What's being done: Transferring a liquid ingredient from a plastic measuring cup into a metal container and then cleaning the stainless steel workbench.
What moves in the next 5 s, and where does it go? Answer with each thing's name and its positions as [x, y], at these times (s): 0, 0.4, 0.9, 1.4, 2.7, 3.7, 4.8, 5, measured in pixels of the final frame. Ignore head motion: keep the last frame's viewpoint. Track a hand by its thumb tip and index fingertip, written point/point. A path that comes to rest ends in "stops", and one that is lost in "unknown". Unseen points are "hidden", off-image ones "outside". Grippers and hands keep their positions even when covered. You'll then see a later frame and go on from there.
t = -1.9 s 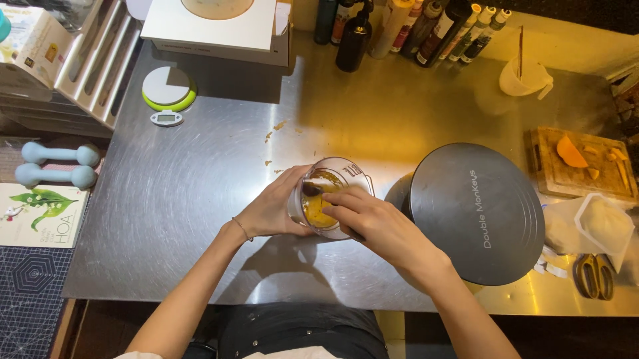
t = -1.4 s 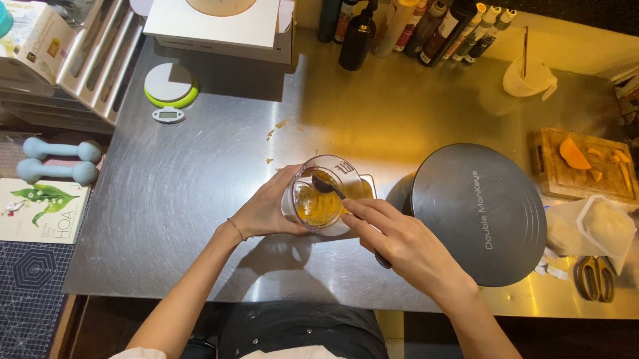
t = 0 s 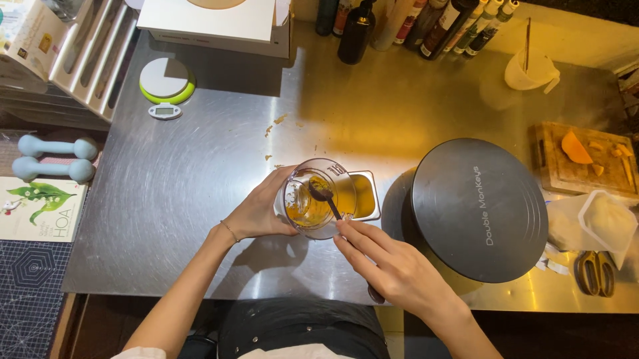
clear plastic measuring cup: [316, 198] [319, 200] [306, 189] [312, 202] [278, 173] [330, 185] [316, 194] [319, 199]
long dark spoon: [337, 215] [327, 211] [337, 227] [334, 220] [351, 223] [378, 230] [306, 212] [335, 197]
left hand: [297, 233]/[301, 167] [301, 237]/[308, 170] [313, 224]/[293, 164] [331, 211]/[284, 171] [291, 193]/[242, 157] [321, 193]/[354, 215] [314, 209]/[289, 158] [311, 214]/[302, 164]
right hand: [363, 266]/[341, 236] [351, 254]/[332, 228] [365, 274]/[344, 245] [336, 231]/[329, 216] [363, 260]/[350, 241] [385, 237]/[380, 225] [322, 228]/[313, 210] [356, 233]/[335, 213]

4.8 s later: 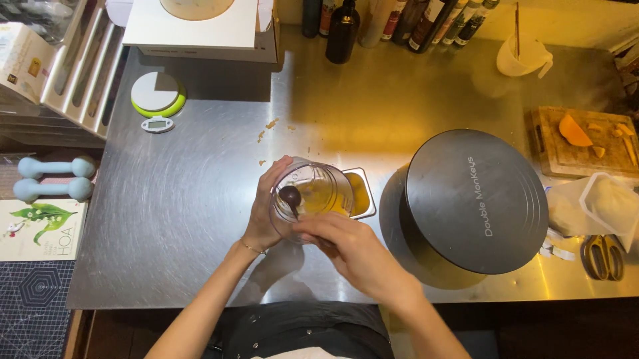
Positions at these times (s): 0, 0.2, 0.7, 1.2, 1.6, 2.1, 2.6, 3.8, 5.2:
clear plastic measuring cup: [310, 198] [313, 204] [320, 178] [317, 167] [322, 171] [327, 171] [329, 176] [293, 171] [315, 171]
long dark spoon: [299, 216] [326, 201] [335, 190] [330, 194] [341, 206] [356, 212] [354, 191] [382, 203] [398, 207]
left hand: [310, 214]/[282, 165] [308, 219]/[294, 170] [301, 188]/[319, 158] [301, 175]/[325, 153] [306, 177]/[336, 169] [317, 181]/[340, 165] [307, 191]/[328, 153] [303, 197]/[274, 142] [303, 200]/[306, 144]
right hand: [315, 232]/[305, 214] [350, 234]/[327, 216] [363, 221]/[336, 204] [354, 220]/[333, 204] [371, 238]/[347, 223] [372, 240]/[360, 227] [368, 213]/[360, 202] [388, 215]/[386, 206] [412, 214]/[404, 206]

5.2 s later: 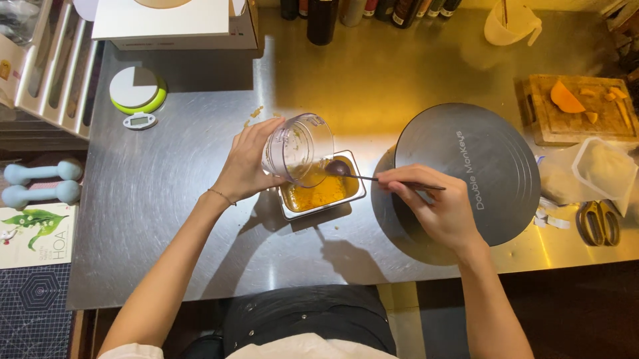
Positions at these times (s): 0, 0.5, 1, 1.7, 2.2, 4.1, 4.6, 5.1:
clear plastic measuring cup: [297, 151] [304, 169] [291, 177] [282, 163] [186, 201] [187, 208] hidden hidden
long dark spoon: [379, 179] [333, 177] [334, 177] [385, 169] [343, 188] [338, 188] [468, 279] outside
metal container of yellow puree: [321, 186] [321, 186] [321, 186] [321, 186] [321, 186] [330, 194] [494, 296] outside
left hand: [287, 182]/[284, 122] [289, 205]/[297, 138] [287, 204]/[288, 160] [283, 189]/[274, 154] [226, 216]/[171, 198] [187, 255]/[181, 252] unknown
right hand: [393, 186]/[385, 178] [348, 188]/[338, 179] [354, 178]/[343, 173] [402, 165]/[395, 167] [364, 177]/[358, 183] [367, 193]/[372, 198] [513, 314]/[514, 328] outside

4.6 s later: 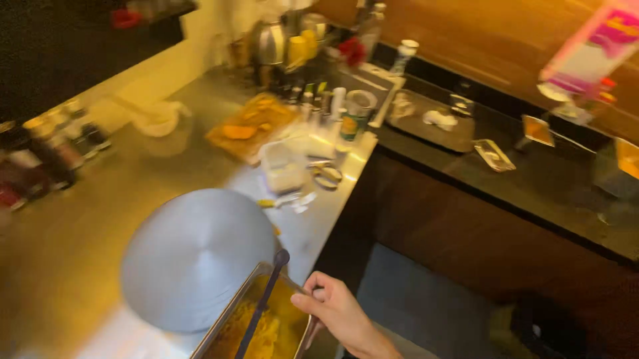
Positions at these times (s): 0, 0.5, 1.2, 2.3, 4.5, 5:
long dark spoon: [260, 311] [451, 238] [523, 146] [588, 145] hidden hidden
metal container of yellow puree: [258, 321] [447, 228] [522, 131] [576, 143] stops
rectangular steel lid: [461, 104] [461, 104] [461, 104] [528, 97] [429, 75] [589, 148]
right hand: [298, 295]/[309, 299] [494, 228]/[494, 233] [541, 155]/[536, 157] [599, 152]/[603, 154] [462, 82]/[450, 85] [606, 156]/[609, 155]

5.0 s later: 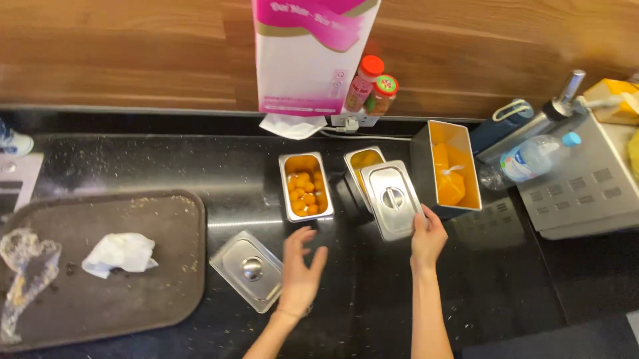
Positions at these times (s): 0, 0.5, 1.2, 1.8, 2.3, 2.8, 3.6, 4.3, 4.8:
rectangular steel lid: [392, 199] [382, 180] [386, 176] [386, 176] [386, 176] hidden hidden hidden hidden
rectangular steel lid: [251, 269] [257, 266] [299, 202] [312, 187] [345, 172] hidden hidden hidden hidden
left hand: [320, 252]/[306, 231] [286, 251]/[241, 249] [284, 205]/[295, 190] [308, 181]/[286, 171] [339, 170]/[319, 159] outside unknown
right hand: [414, 215]/[418, 206] [407, 188]/[409, 182] [340, 212]/[333, 202] [386, 204]/[382, 212] [375, 195]/[370, 196] unknown

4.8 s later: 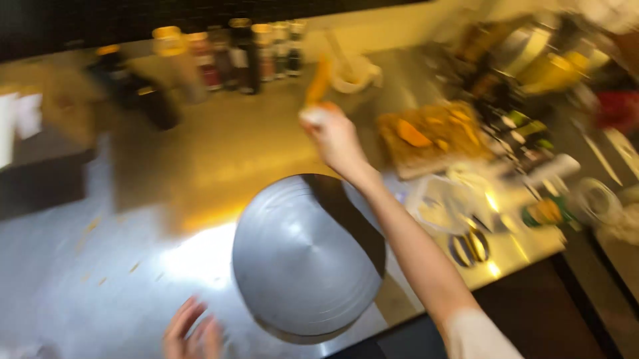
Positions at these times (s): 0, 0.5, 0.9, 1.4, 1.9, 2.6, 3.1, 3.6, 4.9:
clear plastic measuring cup: outside outside outside outside outside outside outside outside [264, 94]
orange piping bag: [318, 88] [292, 74] stops
translucent plastic tub of crumbs: [446, 202] [446, 202] [445, 191] [490, 196] [353, 205] outside outside outside hidden
clear plastic lid with blue rim: [395, 211] [395, 211] [395, 211] [416, 151] outside outside outside outside hidden
right hand: [310, 121]/[311, 119] [388, 157]/[389, 145] [462, 208]/[461, 213] [518, 205]/[517, 213] [392, 201]/[396, 202] outside outside [185, 256]/[183, 259] [468, 261]/[458, 259]

